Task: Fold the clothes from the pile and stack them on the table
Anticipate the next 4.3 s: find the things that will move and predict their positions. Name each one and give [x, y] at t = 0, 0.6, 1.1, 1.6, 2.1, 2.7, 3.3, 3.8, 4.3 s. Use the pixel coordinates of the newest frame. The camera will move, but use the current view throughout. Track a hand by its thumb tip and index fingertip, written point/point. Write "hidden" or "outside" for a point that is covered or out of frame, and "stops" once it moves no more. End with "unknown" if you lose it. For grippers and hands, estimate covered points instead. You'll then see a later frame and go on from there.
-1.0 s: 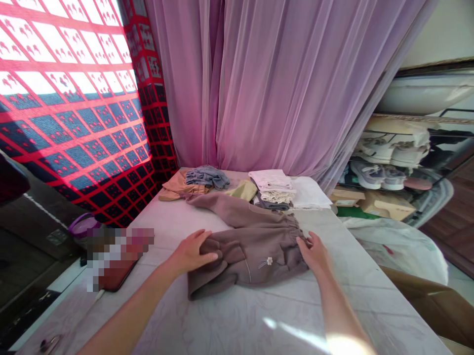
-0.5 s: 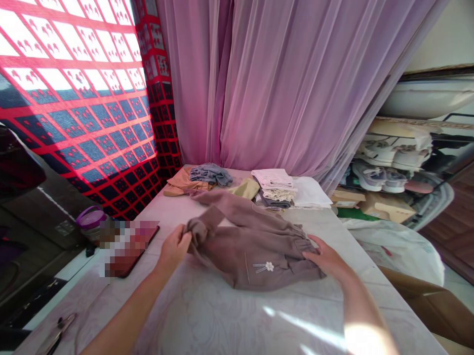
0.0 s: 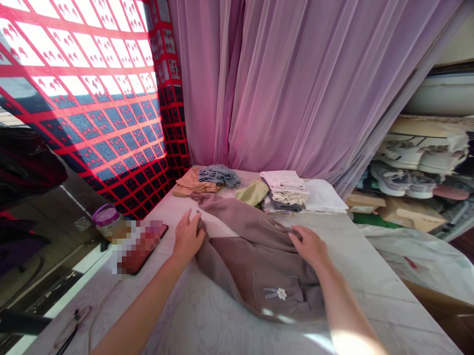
gray-brown pants with flower decorations: [252, 256] [248, 255] [257, 253] [257, 248] [255, 248] [256, 223] [246, 244] [245, 243] [242, 251]
left hand: [199, 230]/[201, 215] [212, 198]/[220, 196] [208, 205]/[211, 203] [214, 213]/[219, 201] [201, 259]/[203, 259] [197, 202]/[205, 199] [184, 234]/[187, 236] [198, 186]/[201, 181] [168, 230]/[174, 227]
right hand: [294, 234]/[292, 229] [286, 237]/[286, 230] [299, 236]/[298, 235] [298, 231]/[297, 219] [293, 265]/[285, 261] [314, 268]/[294, 253] [306, 245]/[301, 238] [310, 230]/[311, 225] [329, 272]/[314, 259]

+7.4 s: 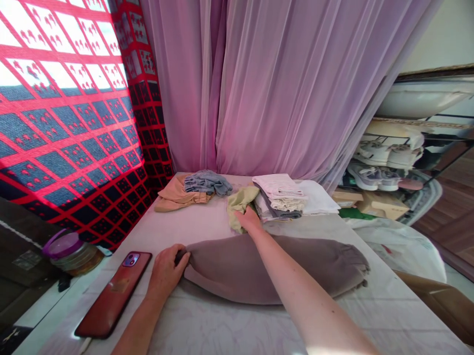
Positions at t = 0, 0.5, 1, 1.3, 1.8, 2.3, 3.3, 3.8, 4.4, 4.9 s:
gray-brown pants with flower decorations: [263, 270] [261, 272] [264, 270] [264, 270] [264, 274] [262, 270] [267, 266] [266, 270] [255, 262] [254, 264]
light green garment: [241, 205] [218, 172] [207, 194] stops
left hand: [188, 254]/[186, 253] [188, 254]/[186, 253] [187, 254]/[186, 254] [186, 256]/[185, 254] [180, 263]/[180, 256] [179, 256]/[178, 252] [166, 248]/[166, 240] [164, 250]/[167, 242] [221, 281]/[220, 258] [222, 285]/[220, 257]
right hand: [234, 211]/[239, 209] [231, 167]/[231, 164] [246, 228]/[243, 231] [263, 239]/[260, 237] [272, 251]/[267, 253] [261, 234]/[262, 235] [233, 284]/[230, 272] [226, 301]/[217, 291] [232, 299]/[228, 291] [371, 276]/[367, 267]

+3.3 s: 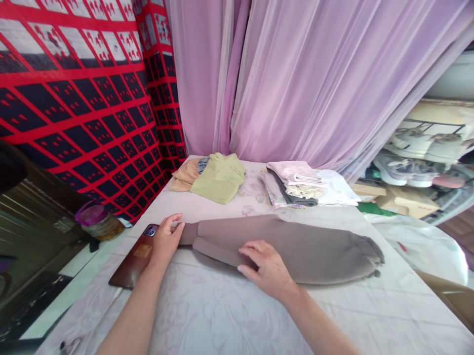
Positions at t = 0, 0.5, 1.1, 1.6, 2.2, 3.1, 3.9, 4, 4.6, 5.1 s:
gray-brown pants with flower decorations: [278, 247] [277, 250] [265, 243] [264, 244] [266, 241] [269, 244] [279, 251] [280, 252] [275, 251] [279, 250]
left hand: [182, 223]/[181, 216] [179, 225]/[182, 218] [232, 256]/[231, 237] [233, 259]/[231, 235] [227, 265]/[237, 255] [226, 262]/[232, 252] [274, 264]/[266, 236] [274, 264]/[267, 236] [275, 260]/[267, 235] [274, 259]/[266, 234]
right hand: [244, 259]/[241, 249] [236, 273]/[229, 264] [242, 271]/[238, 265] [386, 266]/[381, 258] [371, 265]/[367, 254] [377, 265]/[370, 263] [370, 254]/[364, 234] [334, 250]/[323, 232] [308, 252]/[306, 238] [373, 264]/[370, 253]

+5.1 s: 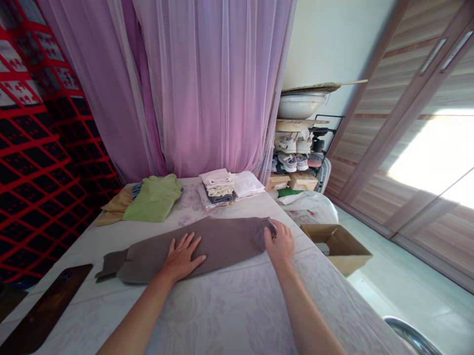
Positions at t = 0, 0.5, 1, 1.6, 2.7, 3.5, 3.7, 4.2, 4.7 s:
gray-brown pants with flower decorations: [207, 247] [201, 249] [191, 248] [196, 250] [196, 252] [205, 253] stops
left hand: [204, 257]/[200, 239] [259, 247]/[250, 218] [253, 208]/[252, 208] [264, 240]/[266, 231] [238, 252]/[239, 241] [206, 237]/[206, 226] [208, 221]/[205, 224] [211, 222]/[210, 230] [210, 220]/[207, 226]
right hand: [264, 230]/[265, 224] [263, 211]/[263, 218] [259, 220]/[267, 206] [273, 223]/[267, 222] [256, 228]/[251, 226] [232, 220]/[228, 220] [232, 219]/[228, 220] [233, 217]/[228, 218] [224, 225]/[219, 224]

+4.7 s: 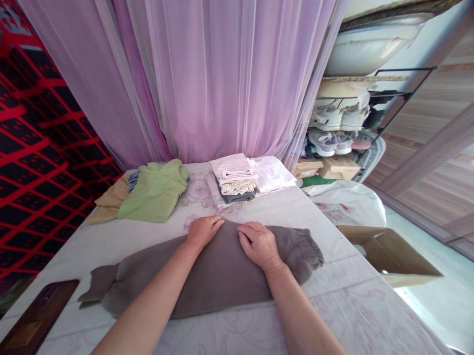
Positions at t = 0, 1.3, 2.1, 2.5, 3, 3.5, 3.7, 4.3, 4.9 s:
left hand: [223, 222]/[219, 228] [194, 236]/[191, 232] [194, 239]/[191, 236] [164, 256]/[161, 251] [110, 275]/[120, 257] [149, 268]/[153, 254] [168, 270]/[162, 251] stops
right hand: [242, 233]/[236, 231] [240, 236]/[235, 230] [217, 240]/[216, 229] [218, 239]/[217, 227] unknown

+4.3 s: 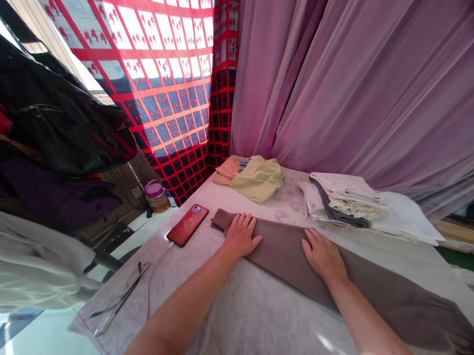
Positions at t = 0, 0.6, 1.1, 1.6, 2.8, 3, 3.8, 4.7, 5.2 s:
left hand: [262, 237]/[256, 219] [261, 236]/[257, 220] [217, 217]/[219, 209] [217, 219]/[218, 210] [223, 222]/[218, 215] [223, 222]/[219, 215] [221, 223]/[219, 211] [223, 221]/[218, 205] [221, 217]/[223, 209]
right hand: [305, 240]/[304, 230] [289, 245]/[288, 231] [302, 249]/[302, 235] [266, 247]/[266, 231] [240, 251]/[235, 247] stops

